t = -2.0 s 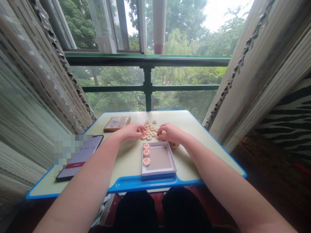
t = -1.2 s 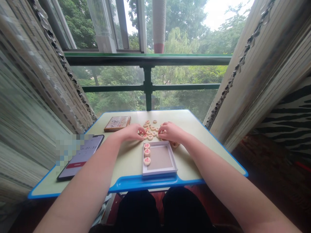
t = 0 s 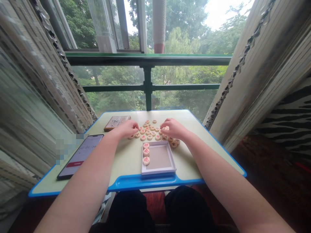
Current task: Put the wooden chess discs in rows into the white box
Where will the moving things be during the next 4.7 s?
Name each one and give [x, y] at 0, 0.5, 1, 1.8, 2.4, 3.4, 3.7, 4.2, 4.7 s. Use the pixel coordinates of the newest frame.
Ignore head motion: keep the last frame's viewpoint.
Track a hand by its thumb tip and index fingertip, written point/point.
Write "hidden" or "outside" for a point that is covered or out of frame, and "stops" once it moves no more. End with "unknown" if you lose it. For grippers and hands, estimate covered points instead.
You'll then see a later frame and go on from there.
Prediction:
wooden chess disc with red character: [157, 137] [157, 137] [160, 135] [151, 153] [145, 162] [144, 161] [144, 160] [145, 156] [145, 156]
left hand: [136, 131]/[137, 131] [138, 132]/[138, 134] [141, 141]/[143, 142] [144, 140]/[143, 143] [144, 141]/[144, 143] [143, 142]/[142, 143] [143, 142]/[142, 144] [141, 141]/[142, 143] [142, 138]/[145, 135]
right hand: [162, 130]/[161, 130] [159, 139]/[157, 137] [159, 134]/[160, 134] [150, 156]/[150, 152] [145, 165]/[147, 162] [144, 163]/[147, 160] [144, 164]/[147, 160] [155, 146]/[153, 144] [160, 139]/[158, 141]

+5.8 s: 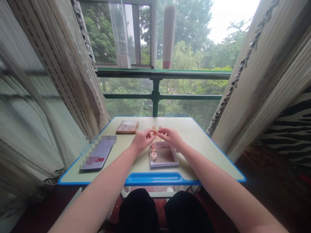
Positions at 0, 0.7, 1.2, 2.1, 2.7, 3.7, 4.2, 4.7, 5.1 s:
wooden chess disc with red character: [155, 134] [158, 135] [158, 136] [159, 147] [160, 149] [171, 153] [171, 153] [171, 153] hidden
left hand: [155, 136]/[156, 132] [157, 137]/[157, 133] [158, 138]/[157, 135] [152, 139]/[153, 140] [151, 140]/[153, 142] [152, 144]/[153, 144] stops
right hand: [158, 134]/[157, 133] [160, 135]/[159, 134] [160, 139]/[160, 135] [160, 149]/[159, 146] [162, 150]/[161, 149] [155, 147]/[153, 144] [158, 146]/[154, 143] [156, 151]/[153, 150] [156, 157]/[153, 153]

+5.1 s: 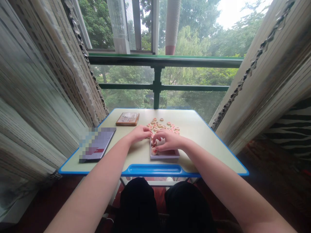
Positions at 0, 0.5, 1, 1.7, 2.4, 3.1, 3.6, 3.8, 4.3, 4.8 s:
wooden chess disc with red character: hidden hidden hidden hidden [171, 145] [162, 152] [160, 153] [158, 153] [154, 153] [154, 153]
right hand: [157, 149]/[154, 145] [156, 152]/[154, 151] [154, 145]/[152, 147] [159, 142]/[156, 143] [172, 147]/[172, 144] [163, 153]/[166, 149] [165, 153]/[163, 151] [163, 153]/[162, 152] [159, 154]/[161, 152] [158, 151]/[162, 150]

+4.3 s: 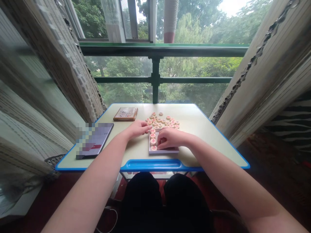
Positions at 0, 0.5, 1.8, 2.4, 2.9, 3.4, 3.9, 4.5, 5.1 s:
wooden chess disc with red character: hidden hidden [169, 117] [169, 117] [169, 118] [165, 113] [165, 113] [164, 112] [164, 115]
left hand: [154, 127]/[149, 132] [154, 127]/[149, 132] [157, 114]/[159, 111] [155, 119]/[158, 122] [153, 117]/[157, 118] [164, 116]/[165, 113] [163, 114]/[164, 112] [164, 115]/[164, 112] [165, 117]/[164, 113]
right hand: [159, 148]/[160, 147] [158, 146]/[161, 145] [180, 115]/[176, 113] [171, 119]/[171, 119] [172, 119]/[172, 119] [166, 115]/[169, 114] [167, 114]/[167, 111] [167, 115]/[165, 112] [165, 116]/[165, 113]

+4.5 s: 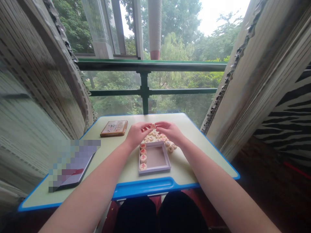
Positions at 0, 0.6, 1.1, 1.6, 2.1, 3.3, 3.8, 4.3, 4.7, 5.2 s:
wooden chess disc with red character: [154, 126] [153, 129] [148, 124] [150, 126] [151, 125] [151, 129] [152, 131] [145, 152] [142, 159] [143, 161]
left hand: [153, 129]/[153, 125] [154, 131]/[153, 127] [149, 126]/[148, 122] [152, 129]/[150, 126] [151, 128]/[149, 124] [150, 134]/[151, 128] [152, 134]/[151, 130] [145, 160]/[144, 151] [142, 164]/[142, 157] [142, 164]/[143, 158]
right hand: [156, 129]/[154, 125] [154, 130]/[154, 127] [156, 128]/[154, 123] [153, 130]/[151, 125] [153, 128]/[152, 123] [152, 132]/[152, 128] [152, 134]/[151, 130] [145, 160]/[145, 150] [144, 168]/[143, 159] [145, 167]/[143, 159]

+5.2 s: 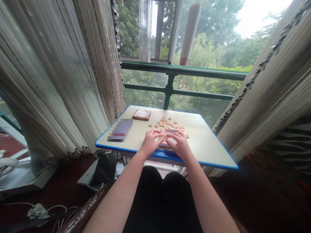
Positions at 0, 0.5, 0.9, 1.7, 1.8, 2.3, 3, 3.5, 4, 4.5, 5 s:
left hand: [164, 138]/[165, 135] [163, 139]/[164, 137] [163, 140]/[164, 139] [162, 141]/[163, 140] [163, 140]/[162, 140] [163, 141]/[163, 139] [160, 140]/[163, 138] [159, 139]/[162, 139] [157, 137]/[161, 129] [157, 122]/[160, 119] [159, 122]/[160, 122]
right hand: [166, 140]/[165, 136] [166, 140]/[165, 138] [165, 141]/[164, 140] [166, 141]/[164, 141] [166, 141]/[164, 141] [166, 141]/[164, 142] [166, 141]/[165, 142] [166, 141]/[165, 143] [170, 136]/[168, 135] [167, 122]/[165, 122] [164, 124]/[163, 124]

